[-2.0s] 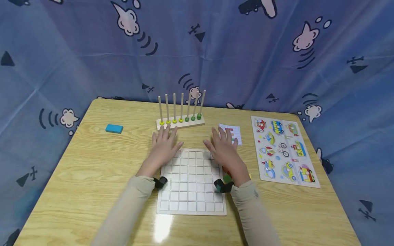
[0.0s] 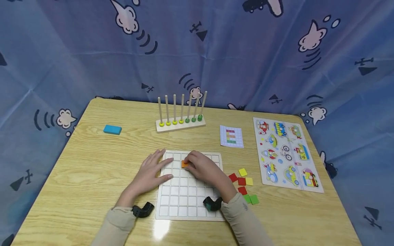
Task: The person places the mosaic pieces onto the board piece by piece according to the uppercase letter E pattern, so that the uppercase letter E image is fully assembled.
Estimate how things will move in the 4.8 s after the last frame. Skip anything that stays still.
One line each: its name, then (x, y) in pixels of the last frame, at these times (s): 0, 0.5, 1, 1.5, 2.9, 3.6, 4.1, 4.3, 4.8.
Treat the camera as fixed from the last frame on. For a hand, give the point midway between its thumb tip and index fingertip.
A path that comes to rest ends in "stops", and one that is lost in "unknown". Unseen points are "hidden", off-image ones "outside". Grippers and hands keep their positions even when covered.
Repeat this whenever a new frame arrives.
yellow mosaic tile: (243, 172) (243, 172) (243, 172) hidden (231, 163) (193, 166) stops
right hand: (192, 165) (191, 165) (190, 165) (222, 161) (238, 164) (200, 168) (199, 167) (200, 167) (226, 168)

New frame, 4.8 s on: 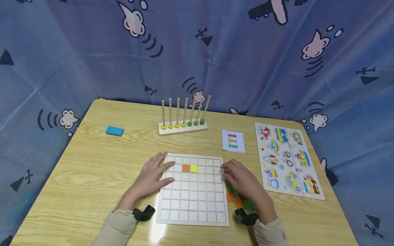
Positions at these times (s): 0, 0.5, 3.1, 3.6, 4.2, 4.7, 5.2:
red mosaic tile: (235, 182) (235, 181) (202, 168) stops
right hand: (228, 172) (241, 181) (208, 169) (209, 169) (245, 177) (255, 184) (256, 183)

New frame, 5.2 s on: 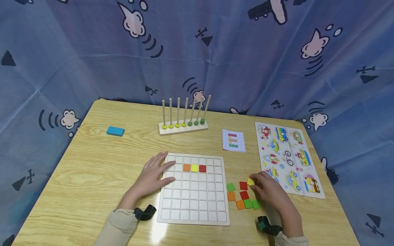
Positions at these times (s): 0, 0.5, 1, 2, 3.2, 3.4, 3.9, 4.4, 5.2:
yellow mosaic tile: (251, 182) (240, 174) (209, 173) (186, 175) stops
red mosaic tile: (243, 186) (243, 186) (243, 186) (243, 186) (242, 185) (241, 185) (241, 182) (239, 179) (199, 184)
right hand: (256, 182) (246, 175) (216, 174) (193, 177) (234, 174) (244, 179) (245, 180) (245, 179) (206, 185)

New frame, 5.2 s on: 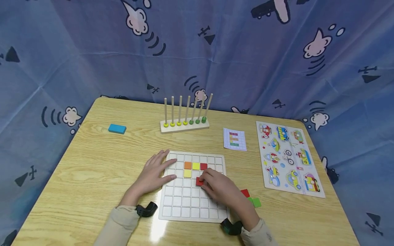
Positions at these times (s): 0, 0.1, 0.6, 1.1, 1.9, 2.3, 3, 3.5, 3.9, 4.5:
red mosaic tile: (200, 182) (196, 182) (189, 182) stops
green mosaic tile: (232, 185) (232, 185) (232, 185) (232, 185) (232, 185) (232, 185) (232, 181) (231, 177) (210, 181) (198, 182)
right hand: (207, 183) (203, 184) (196, 184) (194, 184) (222, 184) (238, 185) (237, 181) (238, 177) (218, 182) (206, 184)

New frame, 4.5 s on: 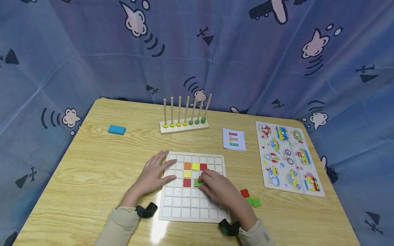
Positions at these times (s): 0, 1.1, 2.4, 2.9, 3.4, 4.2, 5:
red mosaic tile: (245, 193) (245, 193) (243, 187) (238, 183) (209, 183) (203, 184) (204, 184)
right hand: (205, 184) (207, 183) (247, 184) (243, 182) (216, 185) (210, 185) (235, 187)

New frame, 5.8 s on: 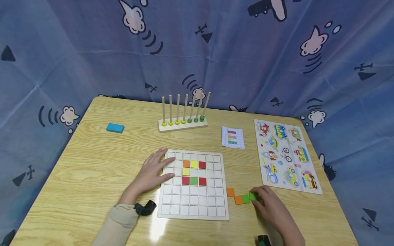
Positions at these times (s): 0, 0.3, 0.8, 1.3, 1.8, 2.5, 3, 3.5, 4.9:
green mosaic tile: (253, 196) (253, 195) (231, 185) (194, 187) (186, 189) stops
right hand: (257, 196) (258, 195) (238, 187) (202, 190) (194, 191) (199, 188) (234, 188) (237, 189) (255, 195)

